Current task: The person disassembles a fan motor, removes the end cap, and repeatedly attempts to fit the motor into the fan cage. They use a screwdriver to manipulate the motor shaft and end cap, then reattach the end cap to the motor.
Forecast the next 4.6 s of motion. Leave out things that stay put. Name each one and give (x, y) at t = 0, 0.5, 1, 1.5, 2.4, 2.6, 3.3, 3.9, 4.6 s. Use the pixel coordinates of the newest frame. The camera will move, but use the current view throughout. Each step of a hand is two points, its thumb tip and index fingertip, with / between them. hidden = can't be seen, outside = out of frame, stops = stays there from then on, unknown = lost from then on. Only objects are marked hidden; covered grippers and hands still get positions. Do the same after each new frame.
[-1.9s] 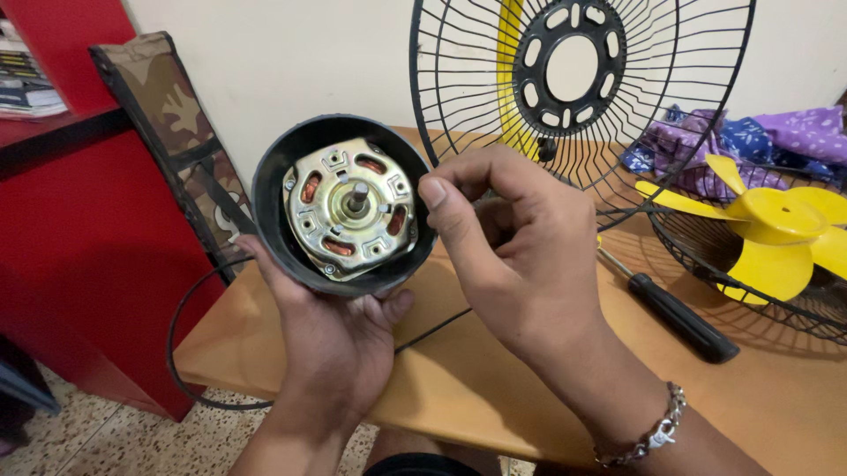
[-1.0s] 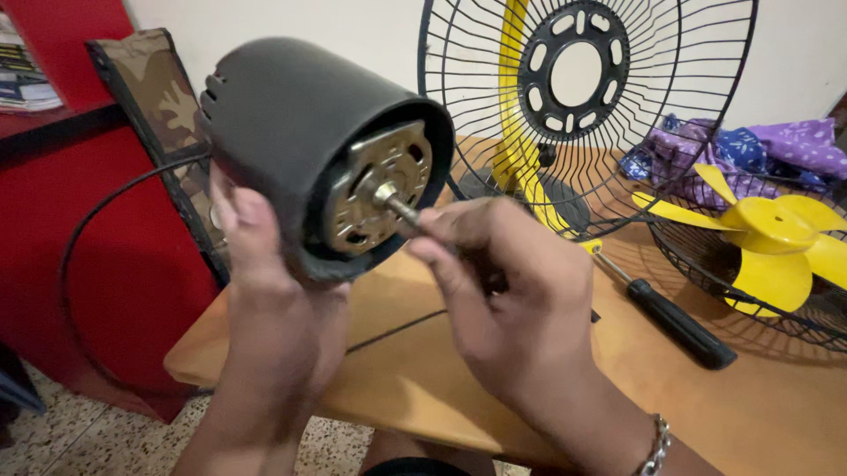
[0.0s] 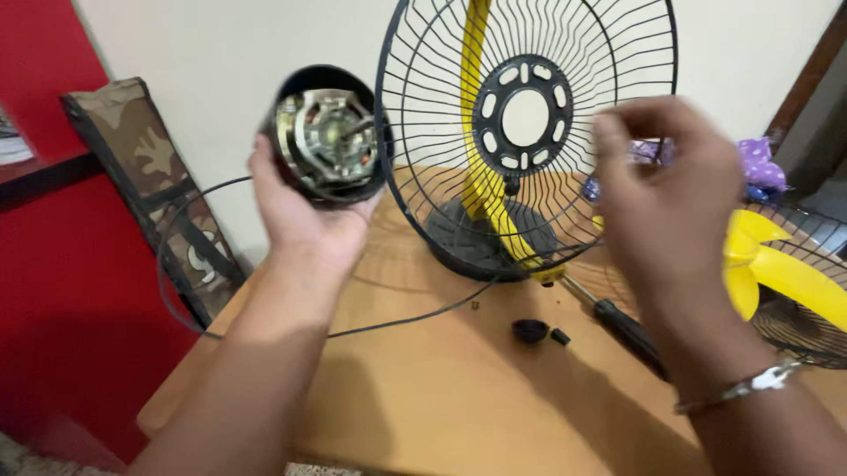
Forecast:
fan motor in black housing: (327, 135) (384, 126) (402, 131) (492, 109) (497, 118) stops
black wire fan cage on yellow stand: (525, 116) (522, 118) (511, 117) (506, 119) (507, 118) (506, 119) (507, 120) stops
left hand: (259, 138)/(311, 99) (320, 142)/(384, 111) (343, 127)/(402, 108) (424, 110)/(492, 96) (427, 122)/(491, 108) (423, 123)/(488, 105) (417, 124)/(487, 107) (426, 124)/(492, 111) (424, 124)/(506, 110)
right hand: (600, 128)/(604, 129) (629, 172)/(615, 188) (618, 169)/(606, 181) (615, 176)/(605, 185) (616, 177)/(608, 190) (622, 171)/(621, 182) (673, 235)/(663, 195) (564, 187)/(566, 183) (526, 171)/(546, 112)

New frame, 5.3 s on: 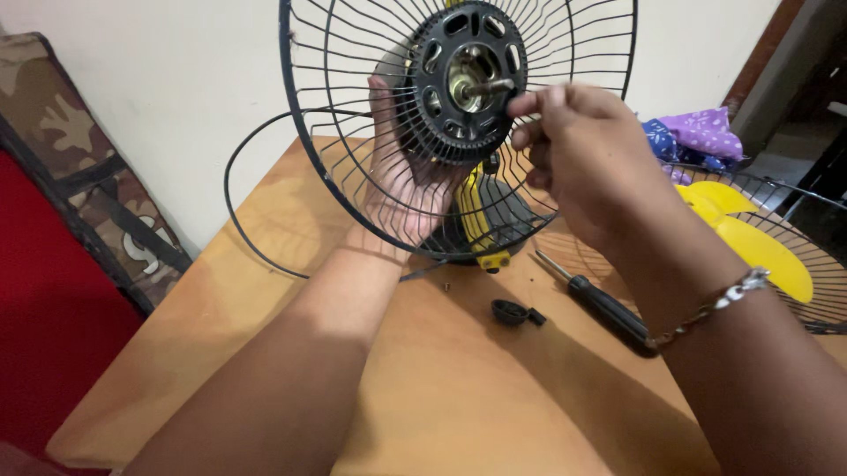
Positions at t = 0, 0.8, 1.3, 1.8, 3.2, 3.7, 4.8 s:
fan motor in black housing: (443, 87) (441, 100) (431, 90) (427, 88) (428, 92) (435, 94) (413, 92)
left hand: (372, 86)/(451, 74) (374, 70)/(438, 65) (356, 69)/(430, 51) (351, 72)/(443, 56) (351, 75)/(431, 59) (367, 68)/(432, 65) (337, 75)/(418, 58)
right hand: (545, 85)/(517, 111) (469, 92)/(486, 119) (472, 75)/(485, 109) (465, 72)/(483, 119) (470, 80)/(481, 119) (471, 83)/(481, 110) (464, 85)/(478, 117)

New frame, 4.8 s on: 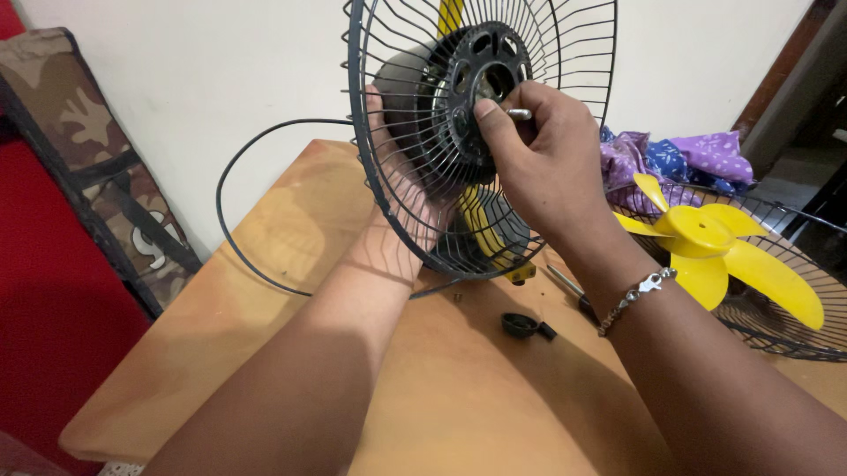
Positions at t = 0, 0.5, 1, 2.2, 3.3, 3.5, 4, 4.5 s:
fan motor in black housing: (437, 111) (436, 110) (435, 105) (266, 244) (292, 270) (283, 257) (250, 250) (171, 259)
black wire fan cage on yellow stand: (490, 97) (490, 97) (498, 88) (481, 114) stops
black-handled screwdriver: (582, 303) (582, 303) (582, 303) (582, 303) (582, 303) (582, 303) (648, 362) hidden
left hand: (365, 92)/(441, 79) (365, 90)/(440, 76) (366, 92)/(436, 76) (129, 259)/(232, 204) (182, 262)/(252, 230) (171, 257)/(246, 221) (107, 274)/(222, 206) outside/(140, 190)
right hand: (487, 108)/(498, 137) (484, 106)/(499, 138) (485, 103)/(497, 134) (727, 400)/(696, 378) (558, 389)/(567, 370) (600, 379)/(614, 351) (661, 378)/(666, 340) unknown

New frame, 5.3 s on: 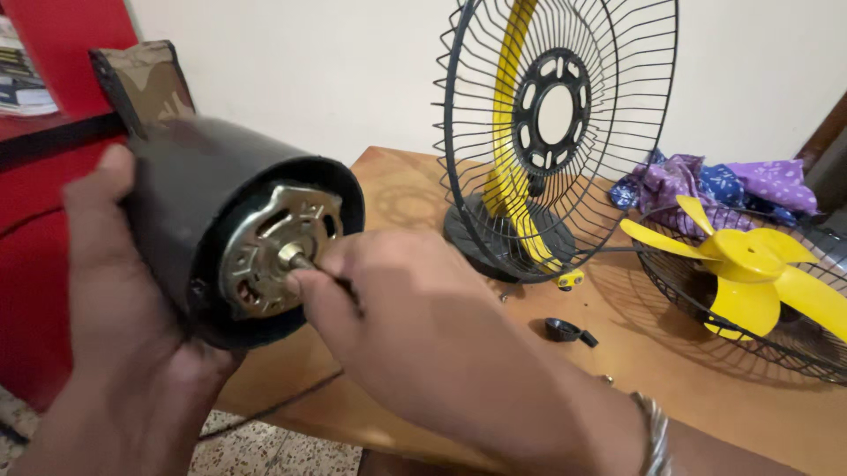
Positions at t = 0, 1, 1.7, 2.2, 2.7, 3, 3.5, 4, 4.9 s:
fan motor in black housing: (241, 231) (265, 216) (272, 221) (269, 225) (274, 211) (237, 223) (179, 181) (279, 215) (327, 242)
black-handled screwdriver: hidden hidden hidden hidden hidden hidden hidden (591, 108) (418, 48)
left hand: (99, 158)/(200, 144) (140, 168)/(228, 163) (145, 184)/(234, 162) (139, 185)/(230, 159) (141, 169)/(245, 144) (88, 152)/(192, 135) (203, 185)/(112, 75) (378, 271)/(193, 137) (384, 286)/(279, 178)
right hand: (303, 290)/(341, 324) (268, 271)/(352, 176) (268, 289)/(323, 175) (265, 300)/(322, 148) (261, 277)/(335, 169) (248, 295)/(334, 192) (383, 279)/(395, 248) (615, 82)/outside outside

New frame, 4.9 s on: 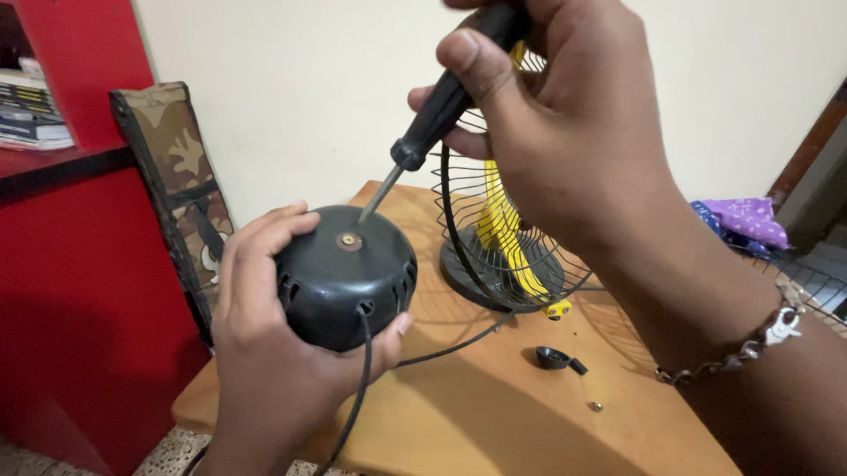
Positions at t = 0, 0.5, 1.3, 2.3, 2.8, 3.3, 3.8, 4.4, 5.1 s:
fan motor in black housing: (344, 278) (341, 272) (344, 271) (332, 273) (330, 273) (321, 277) (230, 295) (277, 261) (294, 273)
black-handled screwdriver: (434, 116) (417, 124) (373, 117) (343, 125) (316, 125) (335, 101) (434, 202) (376, 279) hidden
left hand: (394, 318)/(305, 220) (391, 312)/(295, 213) (391, 308)/(303, 214) (382, 305)/(290, 215) (381, 301)/(288, 215) (367, 298)/(289, 212) (191, 261)/(163, 256) (161, 252)/(249, 219) (194, 218)/(271, 209)
right hand: (445, 36)/(452, 19) (438, 34)/(446, 31) (361, 22)/(357, 43) (308, 43)/(341, 64) (278, 35)/(350, 80) (347, 1)/(326, 25) (392, 224)/(385, 217) (288, 326)/(346, 218) (326, 356)/(330, 201)

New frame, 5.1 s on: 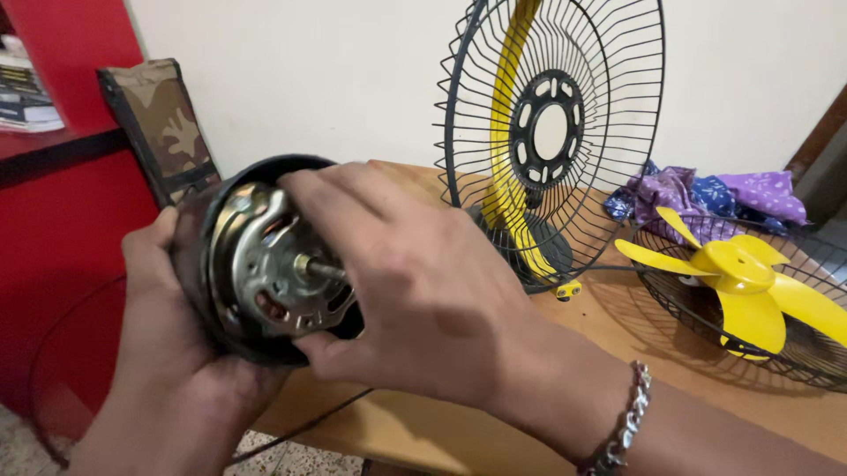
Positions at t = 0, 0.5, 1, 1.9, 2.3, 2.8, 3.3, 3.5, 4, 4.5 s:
fan motor in black housing: (275, 259) (287, 256) (280, 231) (273, 221) (320, 180) (432, 150) (461, 127) (460, 134) (478, 130) (499, 129)
black wire fan cage on yellow stand: (549, 131) (549, 131) (549, 131) (549, 131) (549, 131) (549, 131) (545, 125) (548, 128) (578, 134) (547, 133)
black-handled screwdriver: hidden hidden hidden (407, 261) (614, 313) (547, 285) (602, 234) (600, 238) (529, 297) (574, 247)
left hand: (171, 204)/(252, 193) (179, 218)/(259, 193) (152, 217)/(246, 179) (178, 211)/(261, 170) (245, 196)/(304, 134) (369, 163)/(420, 123) (439, 120)/(489, 96) (412, 140)/(457, 114) (422, 123)/(463, 100) (437, 133)/(491, 114)
right hand: (308, 343)/(303, 181) (309, 336)/(321, 166) (307, 321)/(314, 143) (318, 295)/(353, 133) (524, 262)/(542, 231) (495, 271)/(510, 235) (522, 218)/(554, 186) (527, 225)/(559, 184) (489, 274)/(482, 238) (511, 225)/(543, 185)

